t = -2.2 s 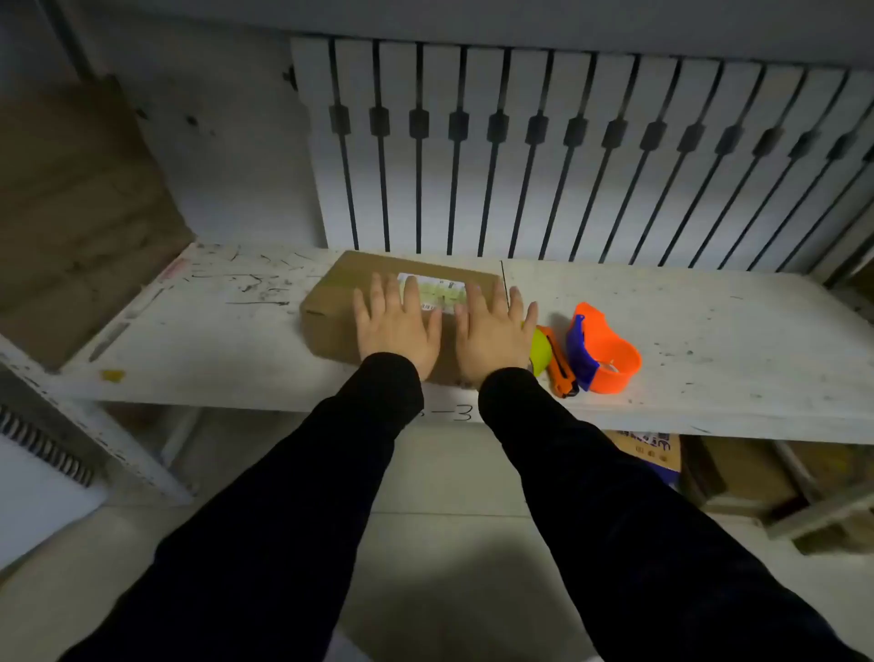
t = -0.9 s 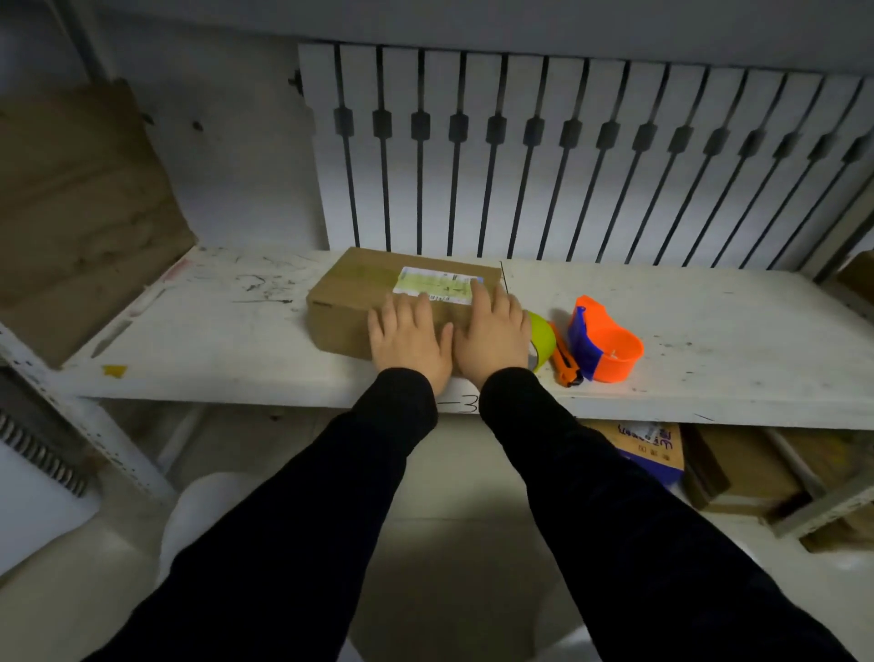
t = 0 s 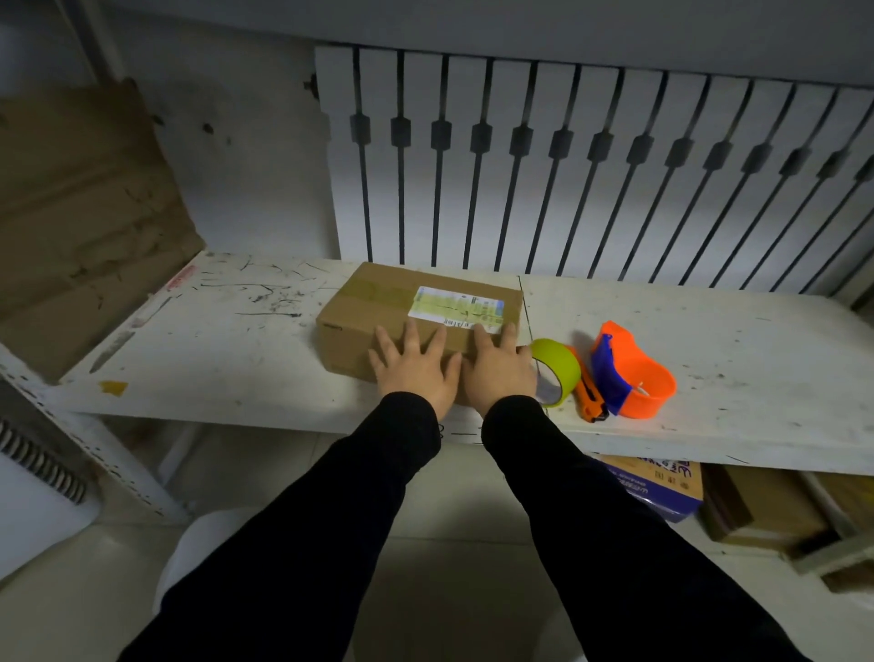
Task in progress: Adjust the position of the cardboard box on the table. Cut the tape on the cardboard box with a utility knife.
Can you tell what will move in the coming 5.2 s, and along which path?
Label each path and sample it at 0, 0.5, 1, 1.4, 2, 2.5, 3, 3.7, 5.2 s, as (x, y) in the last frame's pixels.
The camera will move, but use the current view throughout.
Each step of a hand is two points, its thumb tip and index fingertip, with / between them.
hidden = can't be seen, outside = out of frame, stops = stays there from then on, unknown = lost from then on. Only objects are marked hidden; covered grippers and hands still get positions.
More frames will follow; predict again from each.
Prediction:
small cardboard box with white label: (417, 319) (421, 312) (423, 311) (427, 314) (447, 316) (442, 314) (439, 322) stops
orange utility knife: (586, 385) (586, 385) (586, 385) (586, 385) (586, 385) (586, 385) (586, 385) (574, 367) (551, 331)
left hand: (457, 352)/(440, 322) (447, 333)/(430, 319) (472, 366)/(456, 324) (454, 380)/(439, 328) (394, 364)/(419, 317) (419, 350)/(415, 329) (453, 337)/(442, 310) (551, 405)/(549, 385) (538, 363)/(524, 343)
right hand: (466, 352)/(481, 320) (458, 343)/(471, 343) (482, 340)/(482, 338) (496, 333)/(496, 319) (460, 340)/(477, 338) (433, 354)/(447, 322) (469, 348)/(464, 321) (562, 397)/(576, 378) (552, 338)/(537, 348)

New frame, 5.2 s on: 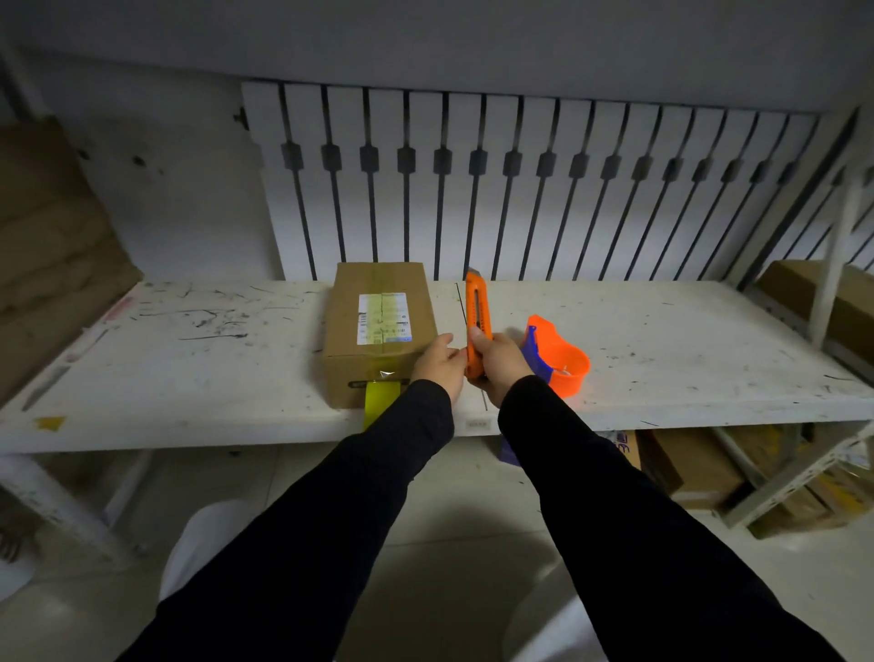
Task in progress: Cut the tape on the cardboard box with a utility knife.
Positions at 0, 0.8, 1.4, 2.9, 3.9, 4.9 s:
yellow tape roll: (381, 401) (381, 401) (385, 409) (383, 420) (391, 437) (393, 441)
orange utility knife: (477, 325) (437, 350) (397, 336) (385, 341) (382, 346) (432, 369)
left hand: (463, 352)/(452, 337) (422, 358)/(430, 350) (386, 387)/(372, 383) (387, 388)/(385, 386) (386, 394)/(387, 399) (373, 397)/(383, 402)
right hand: (474, 329)/(464, 340) (428, 341)/(427, 346) (375, 370)/(394, 338) (376, 367)/(395, 349) (369, 366)/(391, 342) (412, 364)/(418, 374)

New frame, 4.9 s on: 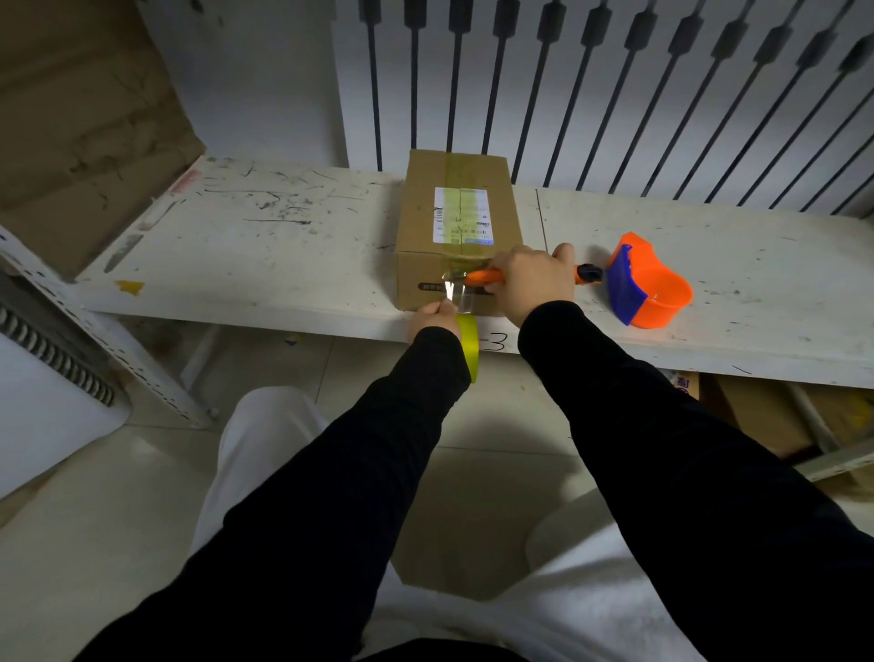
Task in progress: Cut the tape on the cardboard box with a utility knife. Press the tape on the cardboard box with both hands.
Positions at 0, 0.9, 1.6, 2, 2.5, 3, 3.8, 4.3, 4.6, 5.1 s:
yellow tape roll: (466, 348) (467, 356) (491, 355) (524, 353) (554, 343) (574, 334) (585, 323) (590, 308) (584, 289) (557, 266)
orange utility knife: (519, 276) (539, 281) (531, 282) (567, 305) (594, 299) (613, 286) (610, 285) (606, 287) (598, 291) (598, 281)
left hand: (446, 300)/(454, 308) (439, 332)/(417, 320) (476, 311)/(474, 311) (513, 305)/(515, 309) (541, 296)/(544, 299) (563, 288)/(563, 293) (573, 280)/(573, 284) (577, 268)/(573, 271) (590, 264)/(573, 252) (559, 287)/(584, 250)
right hand: (494, 270)/(498, 281) (510, 276)/(517, 284) (521, 273)/(520, 269) (567, 291)/(553, 307) (594, 288)/(584, 293) (609, 284)/(596, 291) (604, 278)/(592, 289) (592, 304)/(593, 292) (592, 316)/(593, 303) (593, 301)/(591, 286)

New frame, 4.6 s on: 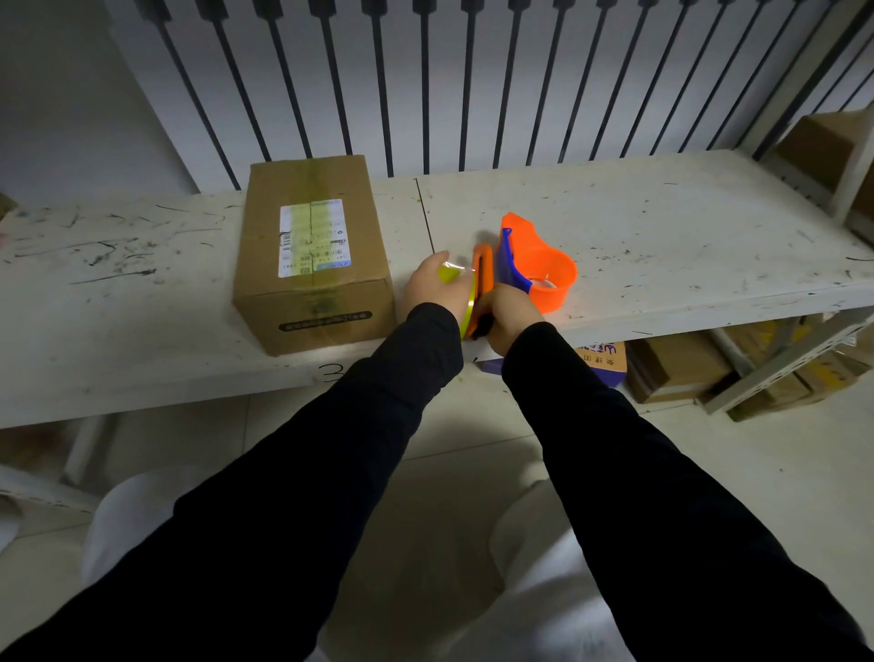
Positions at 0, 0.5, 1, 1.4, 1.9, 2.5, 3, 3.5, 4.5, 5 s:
yellow tape roll: (459, 295) (430, 273) (441, 277) (435, 284) stops
left hand: (461, 265)/(445, 252) (441, 292)/(459, 246) (456, 294)/(453, 277) (445, 287)/(460, 265) (308, 295)/(318, 265) (293, 292)/(287, 266) (296, 296)/(282, 267) (300, 312)/(285, 265) (299, 297)/(288, 277) (284, 290)/(284, 273)
right hand: (480, 317)/(476, 305) (479, 300)/(478, 281) (493, 306)/(479, 300) (471, 284)/(457, 266) (376, 281)/(369, 257) (313, 283)/(322, 265) (317, 291)/(330, 271) (326, 313)/(337, 281) (322, 291)/(326, 269) (331, 284)/(321, 268)

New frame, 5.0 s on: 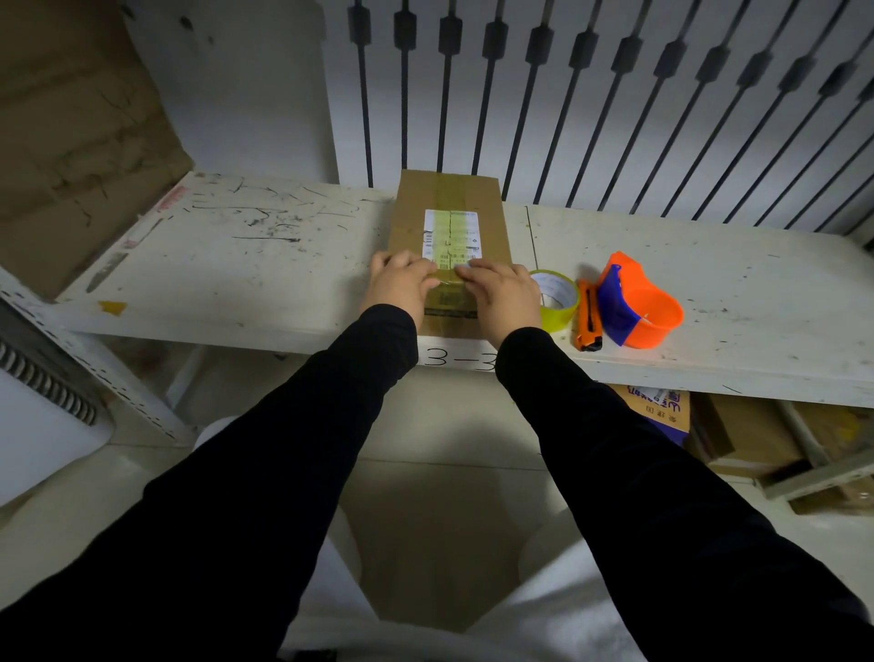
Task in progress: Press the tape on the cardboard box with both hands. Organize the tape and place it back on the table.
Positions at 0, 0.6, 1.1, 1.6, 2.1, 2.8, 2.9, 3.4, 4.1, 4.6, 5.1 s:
yellow tape roll: (552, 300) (552, 300) (552, 300) (552, 295) (555, 291) (571, 292) (576, 293) (571, 290) (564, 334) (569, 354) (562, 345)
left hand: (431, 274)/(427, 261) (440, 283)/(452, 237) (554, 298)/(569, 266) (548, 314)/(558, 288) (547, 304)/(548, 291) (568, 300)/(562, 297) (576, 292)/(576, 302) (580, 315)/(566, 281) (584, 299)/(557, 309) (582, 305)/(556, 309) (581, 286)/(556, 305)
right hand: (469, 278)/(460, 263) (514, 302)/(500, 262) (565, 315)/(566, 283) (577, 318)/(575, 292) (564, 309)/(598, 281) (592, 286)/(584, 285) (590, 284)/(584, 282) (591, 278)/(586, 274) (597, 286)/(583, 285) (601, 273)/(589, 272) (594, 254)/(578, 256)

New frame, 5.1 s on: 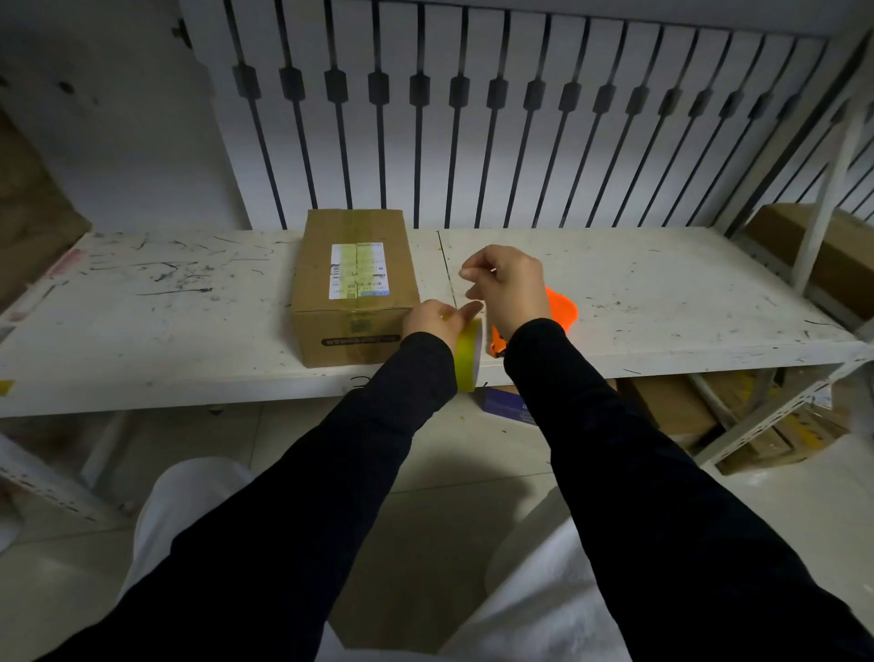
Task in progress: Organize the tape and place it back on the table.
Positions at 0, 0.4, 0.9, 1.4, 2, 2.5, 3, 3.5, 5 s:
yellow tape roll: (466, 355) (474, 352) (459, 348) (459, 340) (456, 331) (448, 332) (458, 345) (457, 335) (450, 329)
left hand: (474, 298)/(459, 319) (480, 297)/(481, 304) (452, 267)/(465, 277) (450, 273)/(446, 280) (453, 271)/(439, 280) (446, 269)/(437, 277) (451, 281)/(452, 251) (447, 276)/(441, 281) (475, 303)/(473, 316)
right hand: (476, 269)/(464, 273) (469, 266)/(461, 266) (470, 280)/(499, 241) (478, 277)/(492, 255) (468, 277)/(463, 265) (461, 275)/(458, 278) (461, 274)/(456, 279) (464, 270)/(457, 273) (476, 264)/(468, 266)

